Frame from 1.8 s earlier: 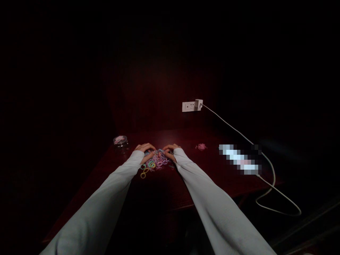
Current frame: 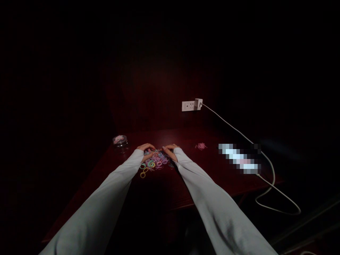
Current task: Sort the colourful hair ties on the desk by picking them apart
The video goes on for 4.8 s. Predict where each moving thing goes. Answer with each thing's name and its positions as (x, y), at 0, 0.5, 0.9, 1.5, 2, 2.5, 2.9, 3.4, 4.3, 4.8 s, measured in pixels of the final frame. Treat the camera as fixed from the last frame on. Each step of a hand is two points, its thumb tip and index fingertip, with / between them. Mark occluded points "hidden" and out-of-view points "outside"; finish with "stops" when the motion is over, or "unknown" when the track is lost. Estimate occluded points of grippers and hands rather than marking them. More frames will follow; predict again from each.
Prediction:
left hand: (153, 152)/(154, 150) (152, 149)/(154, 148) (152, 147)/(154, 147) (152, 147)/(154, 148) (152, 148)/(154, 149) (155, 151)/(156, 150) (160, 157)/(159, 155) (159, 154)/(159, 155) (158, 153)/(158, 155) (158, 152)/(157, 153)
right hand: (161, 146)/(159, 150) (157, 159)/(157, 155) (158, 160)/(157, 155) (158, 159)/(157, 156) (157, 159)/(159, 157) (156, 152)/(159, 153) (157, 150)/(159, 151) (161, 146)/(161, 148) (158, 150)/(161, 151) (161, 147)/(163, 149)

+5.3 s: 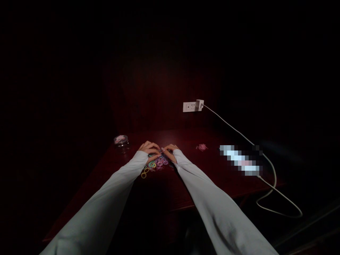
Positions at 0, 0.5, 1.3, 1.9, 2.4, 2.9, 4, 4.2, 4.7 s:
pile of colourful hair ties: (157, 162) (157, 162) (157, 162) (149, 160) (153, 162) stops
left hand: (160, 154)/(160, 155) (160, 155)/(159, 156) (148, 140)/(152, 145) (148, 136)/(152, 142) (151, 140)/(154, 147) (154, 143)/(156, 152) (148, 150)/(149, 152) (145, 149)/(148, 150) (144, 147)/(144, 149)
right hand: (161, 148)/(162, 152) (161, 150)/(162, 154) (170, 145)/(170, 145) (153, 148)/(155, 146) (163, 138)/(155, 142) (164, 139)/(156, 145) (158, 150)/(158, 151) (157, 154)/(156, 151) (151, 162)/(149, 157)

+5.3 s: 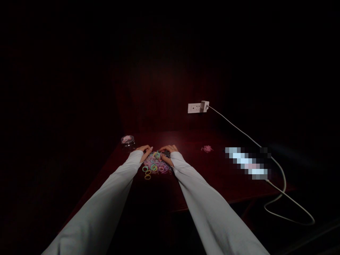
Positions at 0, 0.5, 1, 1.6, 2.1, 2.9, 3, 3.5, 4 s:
pink hair tie: hidden hidden hidden hidden hidden hidden (156, 155) (159, 151) (202, 144)
left hand: (152, 148)/(149, 153) (154, 150)/(151, 154) (155, 154)/(152, 154) (154, 152)/(152, 154) (154, 152)/(152, 155) (154, 152)/(152, 155) (154, 151)/(152, 154) (153, 150)/(152, 154) (150, 150)/(150, 153)
right hand: (161, 155)/(159, 152) (157, 154)/(155, 157) (154, 161)/(155, 158) (158, 157)/(158, 156) (159, 160)/(155, 160) (152, 160)/(153, 160) (153, 157)/(154, 157) (158, 150)/(159, 151) (202, 141)/(203, 144)

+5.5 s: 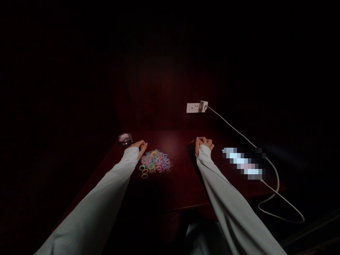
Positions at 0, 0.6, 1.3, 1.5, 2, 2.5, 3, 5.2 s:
left hand: (147, 144)/(145, 149) (156, 154)/(151, 154) (155, 148)/(152, 152) (155, 147)/(153, 151) stops
right hand: (196, 138)/(191, 143) (167, 144)/(163, 148) (166, 146)/(161, 150) (165, 147)/(160, 150) (164, 147)/(160, 151) (161, 149)/(160, 150) (155, 158)/(156, 155) (170, 144)/(170, 147)

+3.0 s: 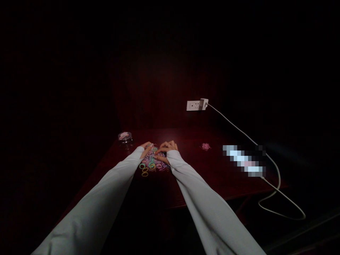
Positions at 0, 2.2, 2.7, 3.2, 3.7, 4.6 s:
pink hair tie: hidden (168, 144) (204, 143) hidden hidden hidden
right hand: (153, 157)/(154, 154) (168, 143)/(169, 145) (205, 139)/(206, 144) (196, 140)/(197, 140) (154, 152)/(154, 150) (154, 150)/(155, 150)

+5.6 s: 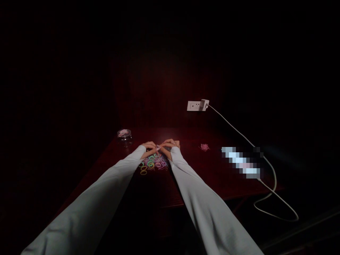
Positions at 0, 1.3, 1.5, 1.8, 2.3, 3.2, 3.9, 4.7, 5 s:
pink hair tie: (158, 147) (204, 145) hidden hidden hidden hidden hidden hidden hidden
left hand: (159, 148)/(158, 154) (153, 150)/(154, 150) (152, 148)/(153, 148) (149, 141)/(152, 144) (153, 142)/(157, 144) (153, 143)/(156, 147) (153, 143)/(156, 148) (154, 147)/(154, 150) (153, 144)/(154, 150)
right hand: (159, 144)/(158, 147) (204, 142)/(204, 145) (204, 142)/(204, 143) (174, 143)/(174, 143) (165, 138)/(158, 142) (159, 144)/(155, 147) (160, 144)/(156, 146) (160, 142)/(156, 148) (162, 141)/(157, 149)

